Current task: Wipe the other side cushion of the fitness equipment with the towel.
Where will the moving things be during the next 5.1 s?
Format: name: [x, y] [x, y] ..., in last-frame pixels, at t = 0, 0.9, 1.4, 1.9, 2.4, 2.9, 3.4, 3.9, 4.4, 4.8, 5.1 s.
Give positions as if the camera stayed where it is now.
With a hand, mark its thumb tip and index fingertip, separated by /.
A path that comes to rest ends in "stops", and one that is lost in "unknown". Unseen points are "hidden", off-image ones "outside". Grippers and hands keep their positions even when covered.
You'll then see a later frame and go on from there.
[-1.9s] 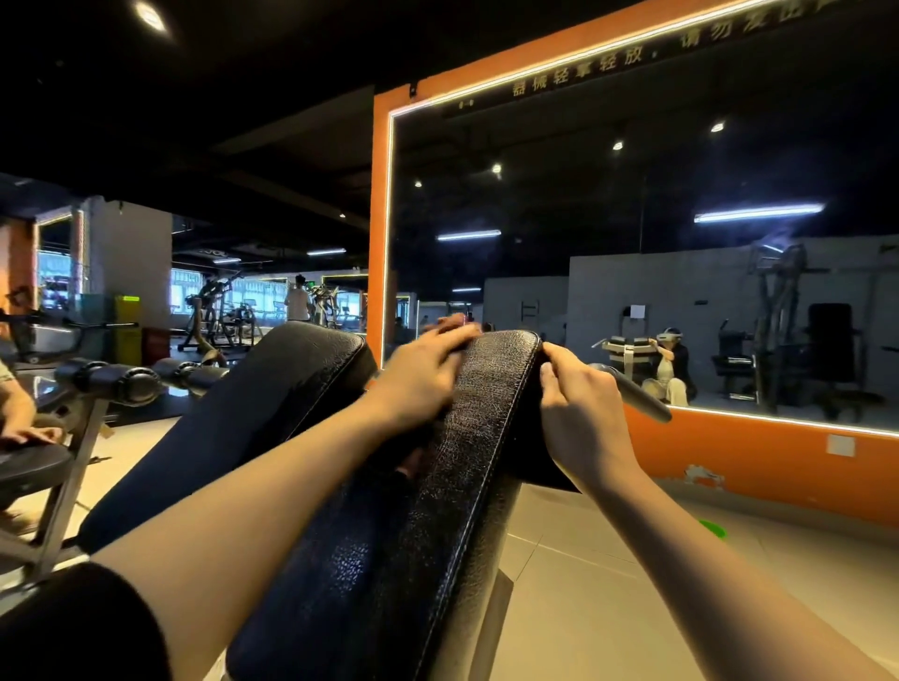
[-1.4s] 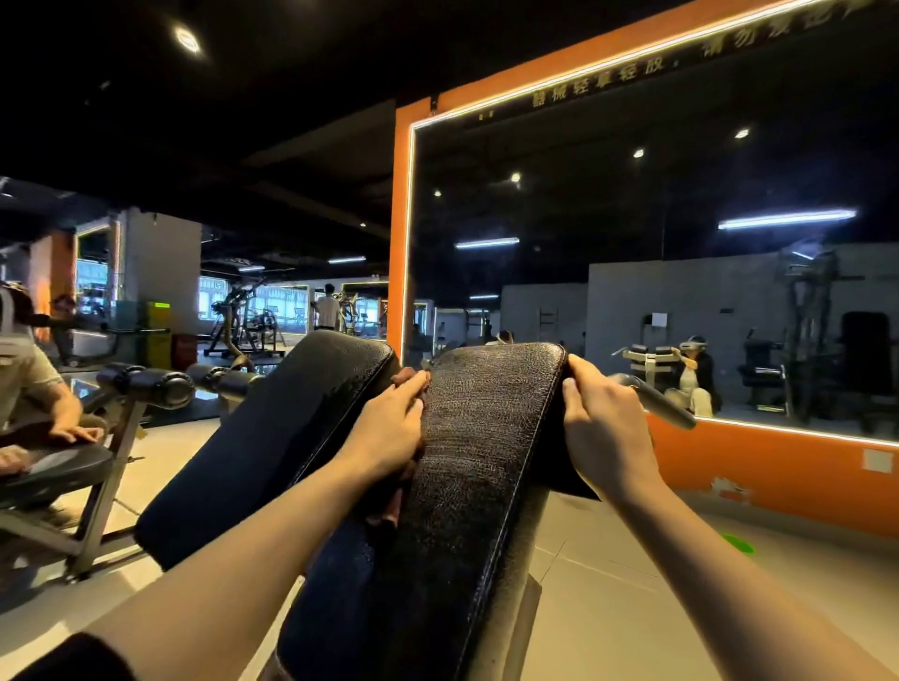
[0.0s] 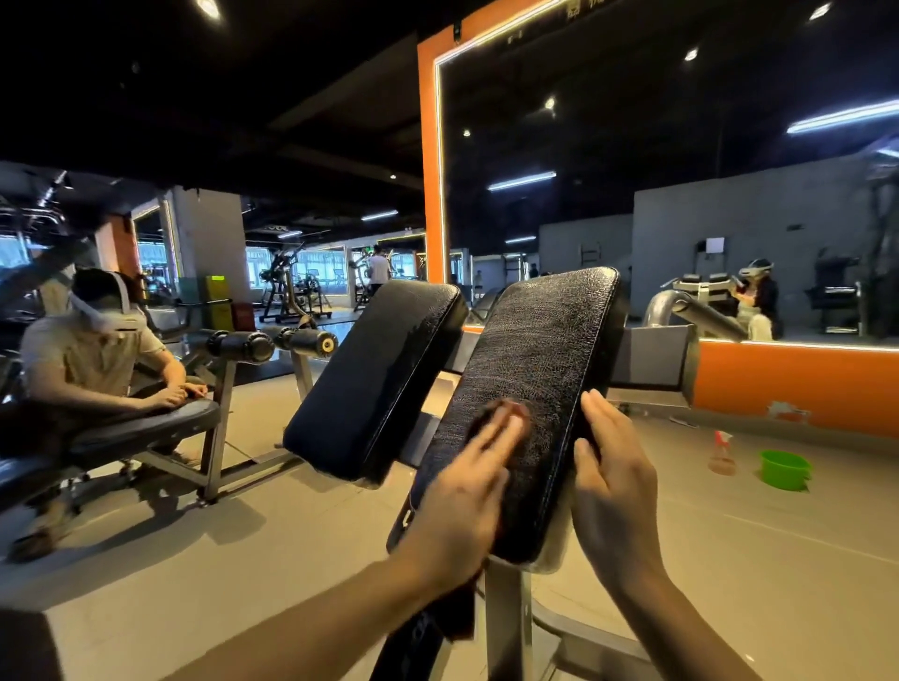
dark red-brown towel: [494, 421] [437, 480] [553, 309] [536, 276] [601, 259] [514, 274] [509, 276] [567, 285] [523, 316] [487, 347] [530, 393]
left hand: [500, 463]/[512, 408] [461, 432]/[461, 384] [573, 339]/[584, 292] [539, 284]/[548, 264] [601, 280]/[623, 260] [534, 287]/[543, 267] [526, 291]/[534, 269] [575, 319]/[595, 279] [530, 350]/[545, 311] [500, 377]/[508, 340] [538, 426]/[549, 377]
right hand: [580, 437]/[581, 388] [588, 441]/[583, 400] [614, 331]/[606, 324] [618, 295]/[610, 309] [625, 288]/[609, 304] [625, 291]/[608, 305] [624, 293]/[612, 307] [625, 302]/[610, 316] [627, 307]/[611, 318] [628, 329]/[615, 313] [599, 404]/[593, 366]

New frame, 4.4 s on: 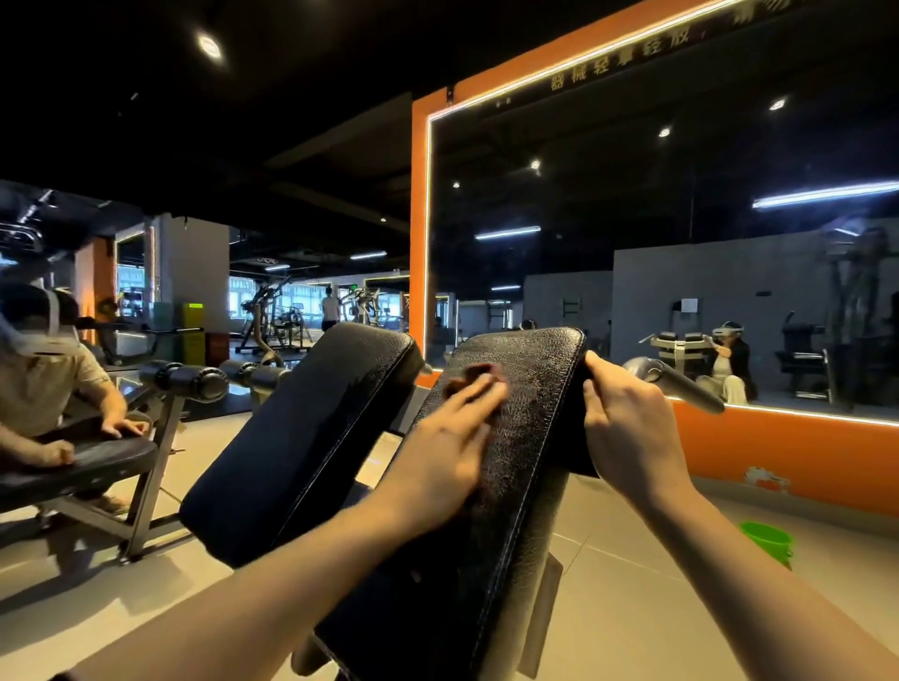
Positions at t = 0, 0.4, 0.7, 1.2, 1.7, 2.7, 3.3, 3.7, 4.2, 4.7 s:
dark red-brown towel: [472, 379] [427, 415] [466, 483] [345, 607] [333, 599] [476, 327] [554, 310] [516, 317] [507, 327] [540, 357]
left hand: [478, 421]/[498, 375] [439, 453]/[453, 406] [473, 530]/[491, 464] [379, 540]/[388, 483] [365, 523]/[370, 476] [491, 349]/[496, 322] [554, 345]/[572, 313] [521, 346]/[536, 320] [514, 357]/[529, 328] [545, 401]/[563, 351]
right hand: [592, 377]/[574, 388] [590, 406]/[578, 383] [554, 501]/[549, 448] [541, 525]/[553, 459] [544, 529]/[550, 462] [592, 356]/[574, 367] [593, 355]/[573, 366] [590, 358]/[574, 368] [589, 364]/[575, 357] [593, 363]/[577, 359]

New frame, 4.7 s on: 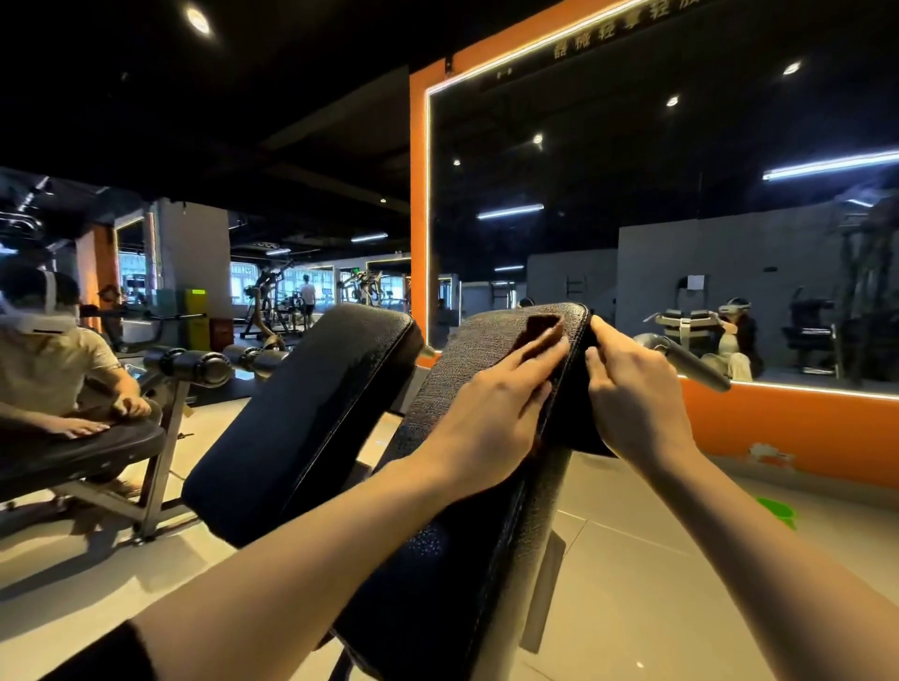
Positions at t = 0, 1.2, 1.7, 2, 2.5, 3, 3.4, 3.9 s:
dark red-brown towel: [539, 334] [448, 539] [444, 533] [453, 454] [505, 352] [510, 290] [560, 284] [484, 297]
left hand: [544, 379]/[563, 327] [481, 605]/[497, 516] [446, 604]/[465, 525] [470, 518]/[485, 452] [518, 396]/[534, 346] [522, 318]/[535, 298] [551, 319]/[572, 289] [492, 323]/[503, 293]
right hand: [595, 340]/[578, 335] [541, 507]/[541, 453] [548, 511]/[551, 455] [568, 481]/[558, 442] [604, 333]/[587, 323] [592, 335]/[574, 338] [591, 334]/[571, 335] [596, 340]/[579, 345]

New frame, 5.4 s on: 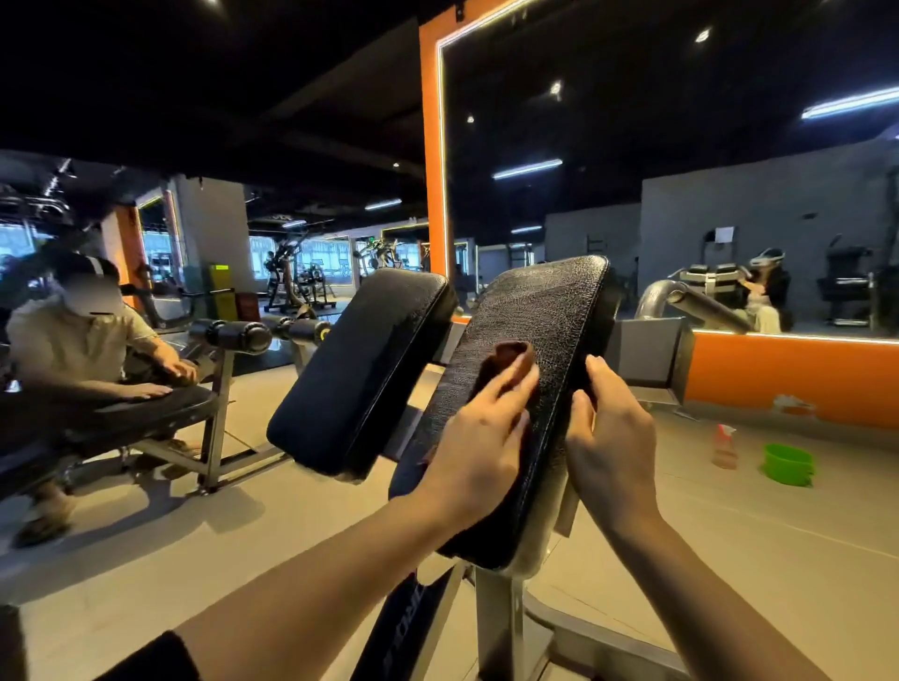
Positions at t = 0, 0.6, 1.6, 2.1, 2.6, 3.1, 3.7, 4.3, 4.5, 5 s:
dark red-brown towel: [503, 365] [454, 409] [474, 305] [524, 253] [600, 236] [577, 238] [513, 257] [571, 268] [477, 304] [456, 345]
left hand: [521, 405]/[532, 354] [468, 447]/[480, 399] [498, 323]/[498, 294] [541, 277]/[545, 254] [592, 264]/[608, 244] [575, 266]/[591, 245] [518, 276]/[528, 258] [576, 300]/[595, 264] [485, 331]/[496, 302] [477, 371]/[480, 340]
right hand: [578, 396]/[586, 355] [578, 404]/[589, 366] [612, 322]/[601, 302] [622, 269]/[609, 280] [613, 268]/[601, 278] [612, 271]/[598, 281] [614, 276]/[601, 286] [610, 269]/[596, 287] [608, 310]/[600, 287] [580, 378]/[588, 329]

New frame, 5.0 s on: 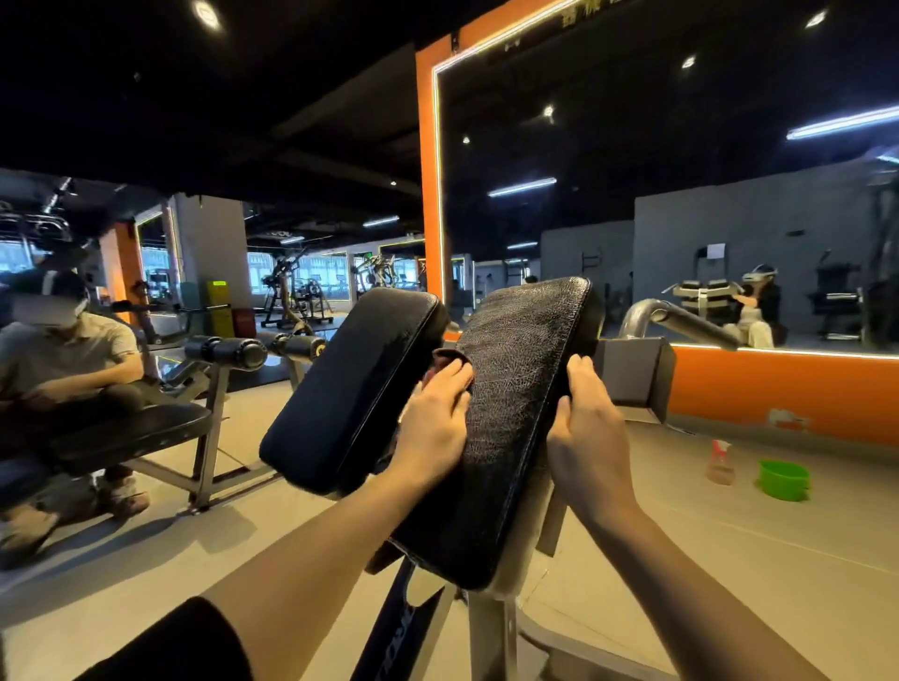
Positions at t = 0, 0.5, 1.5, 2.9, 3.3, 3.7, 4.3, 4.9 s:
dark red-brown towel: [444, 365] [477, 421] [369, 403] [546, 309] [599, 292] [593, 278] [468, 307] [532, 294]
left hand: [464, 391]/[468, 360] [485, 464]/[495, 414] [359, 357]/[321, 334] [542, 327]/[551, 293] [593, 306]/[609, 271] [585, 294]/[600, 261] [469, 319]/[475, 301] [523, 320]/[541, 311]
right hand: [565, 398]/[572, 349] [563, 416]/[569, 365] [554, 416]/[563, 378] [602, 314]/[604, 314] [597, 313]/[597, 325] [596, 315]/[599, 327] [603, 316]/[600, 325] [602, 320]/[599, 331]

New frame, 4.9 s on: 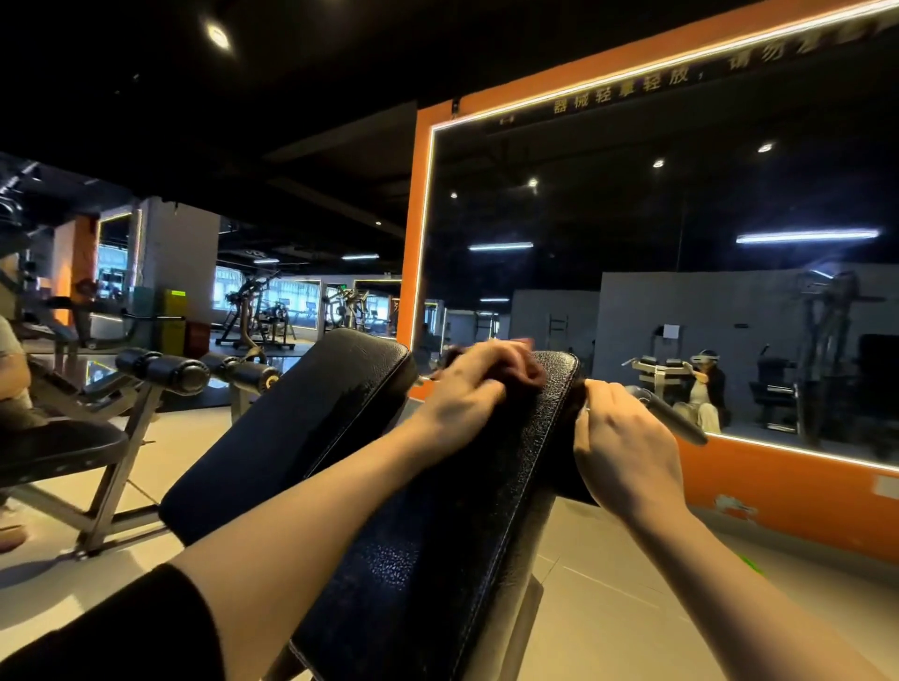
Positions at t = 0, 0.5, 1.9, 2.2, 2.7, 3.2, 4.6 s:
dark red-brown towel: [514, 365] [448, 373] [499, 393] [417, 397] [431, 396] [532, 412] [404, 435]
left hand: [501, 394]/[522, 386] [464, 383]/[463, 344] [509, 416]/[512, 375] [396, 421]/[423, 390] [427, 433]/[442, 410] [535, 448]/[544, 415] [400, 460]/[402, 434]
right hand: [587, 403]/[581, 415] [586, 407]/[582, 408] [589, 404]/[580, 411] [586, 404]/[579, 410] [587, 406]/[579, 409] [582, 404]/[579, 409] [574, 450]/[573, 442]

